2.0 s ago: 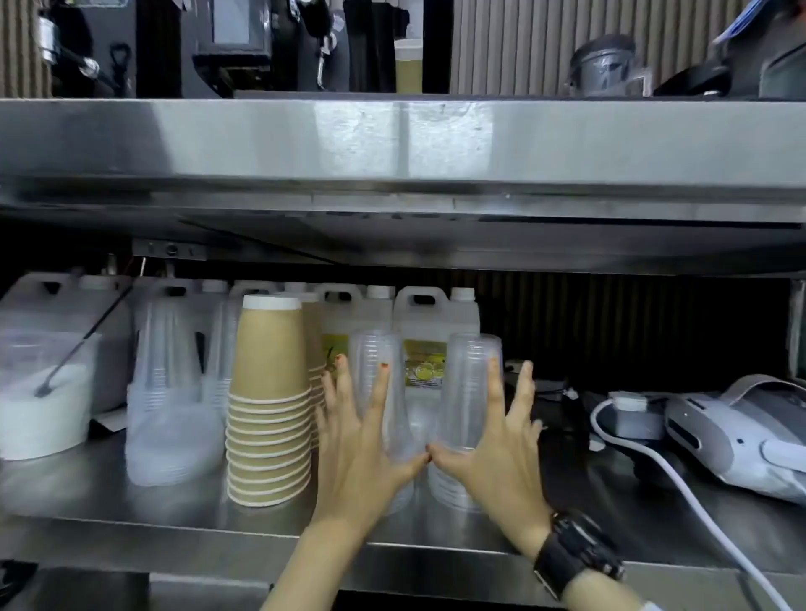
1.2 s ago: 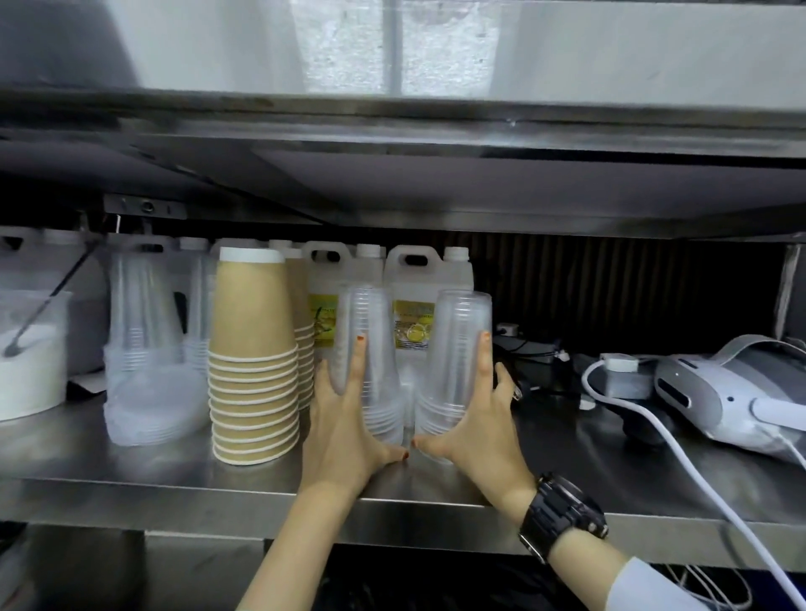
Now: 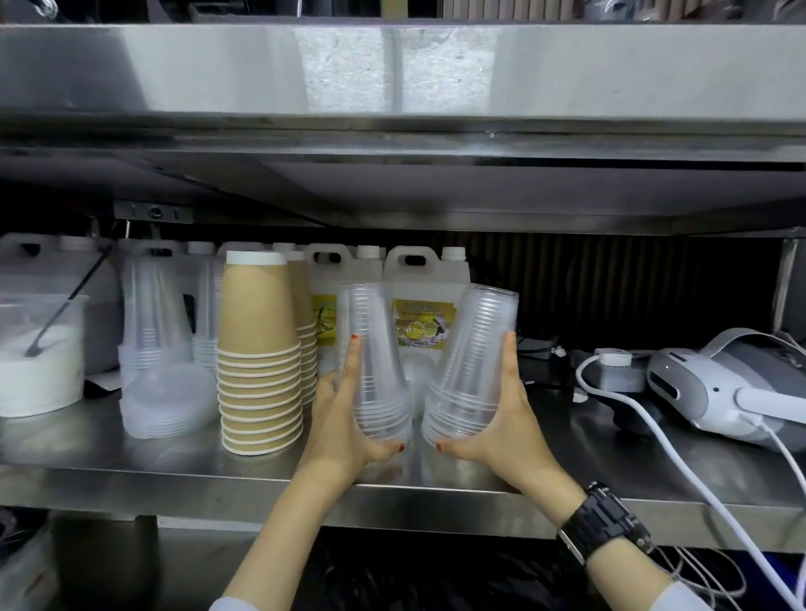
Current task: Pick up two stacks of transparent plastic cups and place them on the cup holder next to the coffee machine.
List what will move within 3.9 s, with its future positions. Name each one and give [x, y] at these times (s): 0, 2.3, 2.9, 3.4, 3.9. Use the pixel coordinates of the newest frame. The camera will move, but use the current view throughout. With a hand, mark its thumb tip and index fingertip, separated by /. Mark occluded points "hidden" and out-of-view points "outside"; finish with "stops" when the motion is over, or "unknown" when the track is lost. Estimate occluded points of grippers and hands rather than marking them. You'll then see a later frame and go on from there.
narrow stack of clear plastic cups: [374, 365] hidden hidden outside outside
wide stack of clear plastic cups: [470, 368] hidden hidden outside outside

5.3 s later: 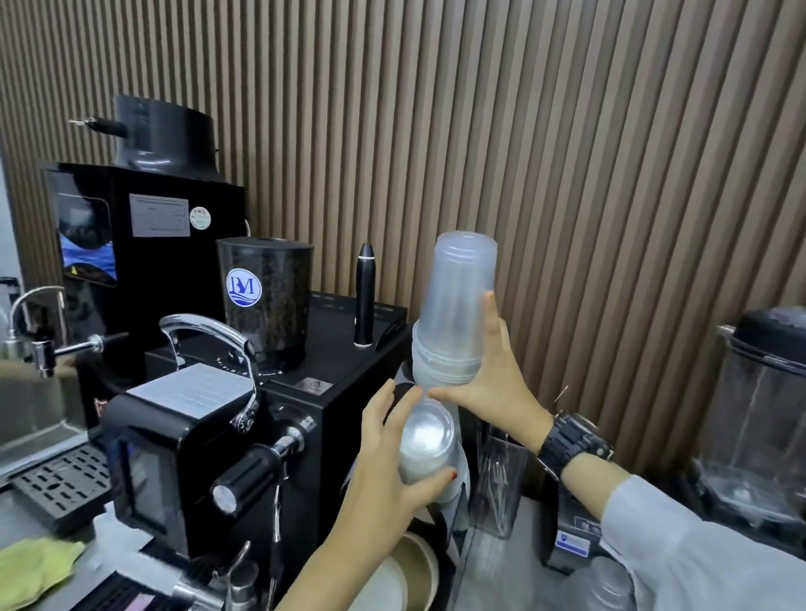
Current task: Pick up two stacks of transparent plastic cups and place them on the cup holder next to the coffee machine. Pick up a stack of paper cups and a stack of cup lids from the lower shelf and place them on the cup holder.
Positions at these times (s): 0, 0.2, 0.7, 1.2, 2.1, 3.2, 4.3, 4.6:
narrow stack of clear plastic cups: [428, 443] [425, 446] [420, 449] [423, 448] [423, 458] [411, 472] stops
wide stack of clear plastic cups: [455, 310] [453, 309] [436, 325] [441, 329] [436, 351] stops
left hand: [461, 473]/[431, 391] [458, 461]/[450, 401] [437, 460]/[446, 415] [441, 451]/[448, 416] [431, 465]/[437, 407] outside outside outside
right hand: [428, 389]/[491, 286] [429, 386]/[495, 289] [436, 372]/[479, 284] [427, 338]/[434, 303] [427, 363]/[425, 301] outside outside outside

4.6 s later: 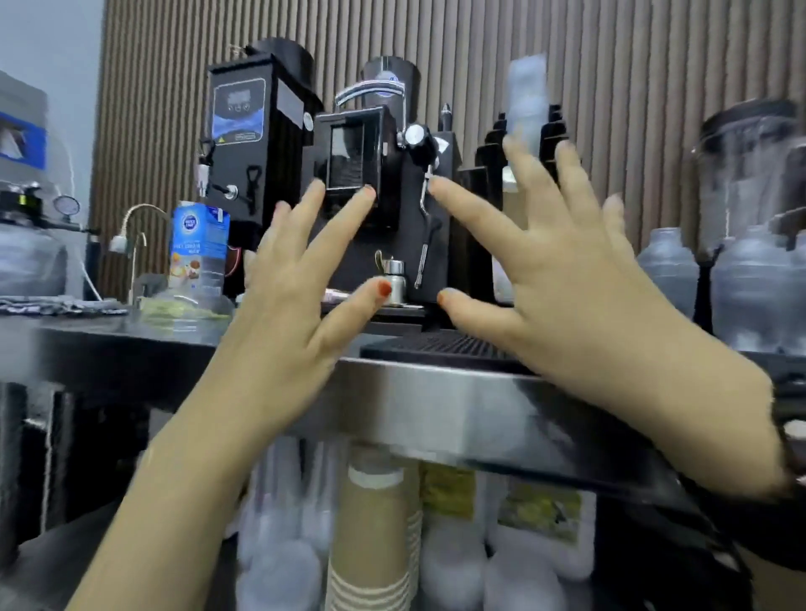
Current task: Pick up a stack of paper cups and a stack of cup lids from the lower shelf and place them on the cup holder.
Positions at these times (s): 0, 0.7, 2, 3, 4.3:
stack of brown paper cups: [371, 542] [371, 542] [384, 540] [439, 585] [434, 578]
stack of translucent cup lids: [280, 580] hidden [287, 576] outside outside
left hand: [387, 278]/[376, 174] outside [294, 557]/[265, 555] [335, 604]/[287, 576] outside/[335, 580]
right hand: [432, 294]/[422, 161] outside/[443, 560] outside/[400, 546] outside outside

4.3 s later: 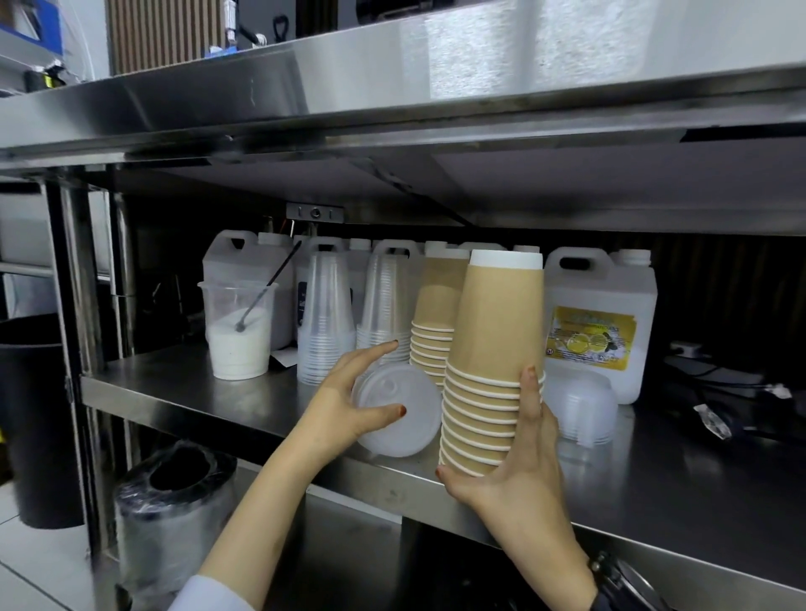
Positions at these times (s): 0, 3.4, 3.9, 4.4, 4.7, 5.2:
stack of brown paper cups: [492, 363] hidden hidden outside outside outside
stack of translucent cup lids: [395, 409] hidden hidden outside outside outside

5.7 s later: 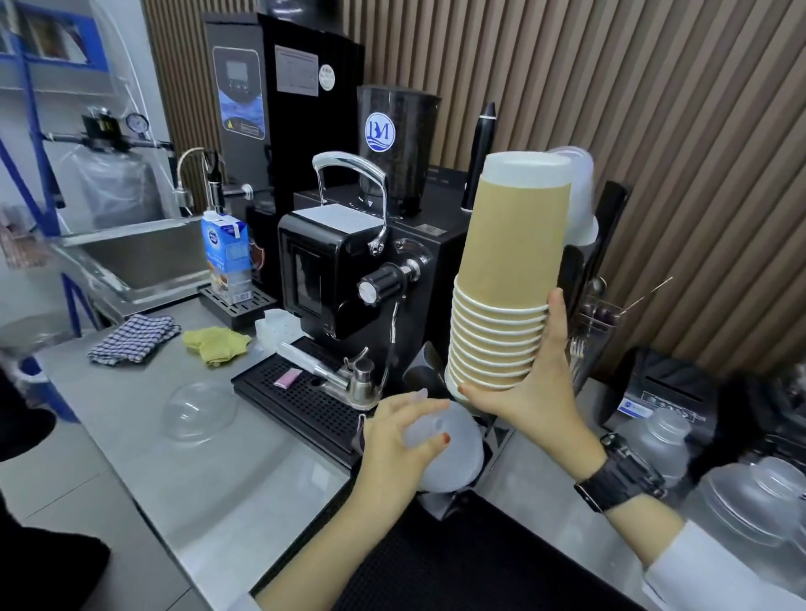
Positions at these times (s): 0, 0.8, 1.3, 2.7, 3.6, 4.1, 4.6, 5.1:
stack of brown paper cups: [510, 277] [528, 290] [529, 288] [544, 271] [479, 292] [467, 338] [463, 340] [448, 339]
left hand: [451, 431]/[458, 402] [436, 412]/[425, 399] [435, 436]/[445, 402] [425, 439]/[459, 388] [461, 435]/[465, 383] [464, 438]/[455, 366] [472, 434]/[463, 368] [446, 459]/[451, 380]
right hand: [454, 380]/[555, 280] [456, 390]/[571, 305] [452, 392]/[569, 304] [460, 377]/[559, 302] [435, 364]/[487, 298] [440, 352]/[490, 265] [451, 341]/[445, 309] [460, 329]/[454, 291]

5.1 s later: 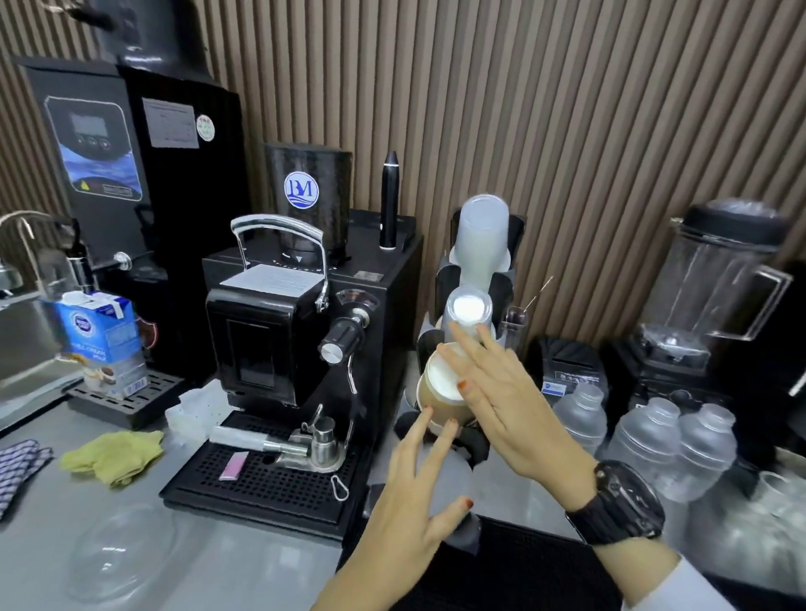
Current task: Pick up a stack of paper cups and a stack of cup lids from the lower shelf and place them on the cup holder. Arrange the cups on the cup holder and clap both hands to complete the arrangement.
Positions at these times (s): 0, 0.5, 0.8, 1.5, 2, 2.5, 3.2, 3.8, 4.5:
left hand: [477, 499]/[462, 423] [472, 560]/[459, 446] [502, 610]/[492, 460] unknown
right hand: [463, 376]/[436, 339] [465, 431]/[461, 356] [502, 496]/[507, 386] unknown

